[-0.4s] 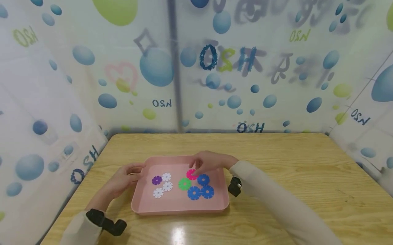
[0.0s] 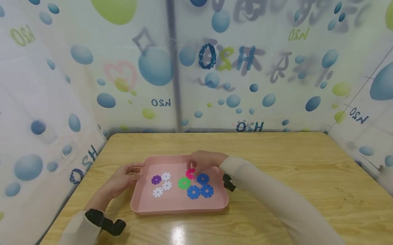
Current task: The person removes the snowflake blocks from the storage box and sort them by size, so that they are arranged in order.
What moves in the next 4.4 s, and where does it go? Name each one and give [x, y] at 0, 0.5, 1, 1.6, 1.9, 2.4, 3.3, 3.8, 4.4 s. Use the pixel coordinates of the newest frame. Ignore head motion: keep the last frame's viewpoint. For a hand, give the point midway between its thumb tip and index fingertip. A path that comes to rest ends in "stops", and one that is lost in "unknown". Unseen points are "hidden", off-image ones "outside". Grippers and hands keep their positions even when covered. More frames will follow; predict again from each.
pink snowflake block: [191, 174] [191, 173] [191, 173] [193, 174] [195, 172] [212, 164] [233, 169] stops
right hand: [186, 174] [186, 175] [186, 176] [186, 172] [189, 170] [208, 161] [229, 165] [229, 167] [227, 165]

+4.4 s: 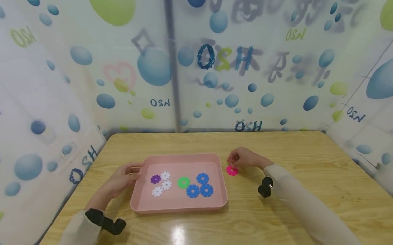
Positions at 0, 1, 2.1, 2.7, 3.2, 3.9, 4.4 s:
green snowflake block: [184, 182] [184, 182] [183, 182] [183, 181] [183, 180] [198, 165] [225, 158]
right hand: [226, 164] [186, 167] [179, 182] [180, 181] [179, 179] [195, 163] [221, 156]

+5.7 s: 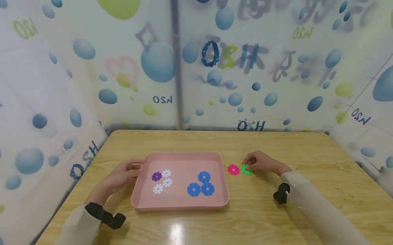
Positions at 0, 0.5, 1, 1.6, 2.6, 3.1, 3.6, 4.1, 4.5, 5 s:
blue snowflake block: [194, 189] [194, 189] [194, 189] [194, 189] [193, 189] [193, 189] [205, 173] [230, 166] [250, 168] [262, 172]
right hand: [241, 167] [240, 163] [212, 160] [187, 182] [189, 189] [188, 185] [201, 170] [226, 165] [246, 166] [258, 168]

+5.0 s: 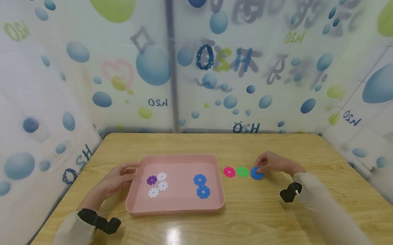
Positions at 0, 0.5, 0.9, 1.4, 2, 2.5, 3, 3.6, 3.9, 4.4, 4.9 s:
blue snowflake block: [203, 192] [203, 192] [203, 192] [203, 192] [203, 192] [203, 192] [203, 191] [203, 190] [203, 190] [204, 188] [212, 177]
right hand: [253, 170] [251, 169] [251, 166] [219, 167] [195, 185] [198, 191] [199, 191] [199, 190] [199, 189] [199, 187] [206, 175]

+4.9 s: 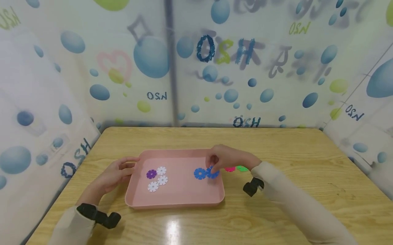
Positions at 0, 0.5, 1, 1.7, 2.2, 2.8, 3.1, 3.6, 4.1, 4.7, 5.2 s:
blue snowflake block: [212, 172] [234, 162] [257, 163] [269, 167] stops
right hand: [206, 171] [229, 160] [253, 160] [265, 163] [265, 165] [264, 164] [262, 156] [224, 159] [196, 167] [194, 171] [193, 174]

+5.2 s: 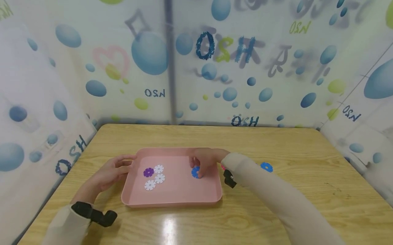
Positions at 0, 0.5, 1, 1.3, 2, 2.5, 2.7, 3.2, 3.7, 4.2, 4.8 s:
blue snowflake block: [197, 172] [197, 172] [197, 172] [198, 173] [211, 161] [244, 154] [254, 154] [275, 160] [281, 168] stops
right hand: [191, 172] [193, 172] [192, 171] [193, 170] [207, 160] [240, 152] [251, 152] [271, 157] [276, 165] stops

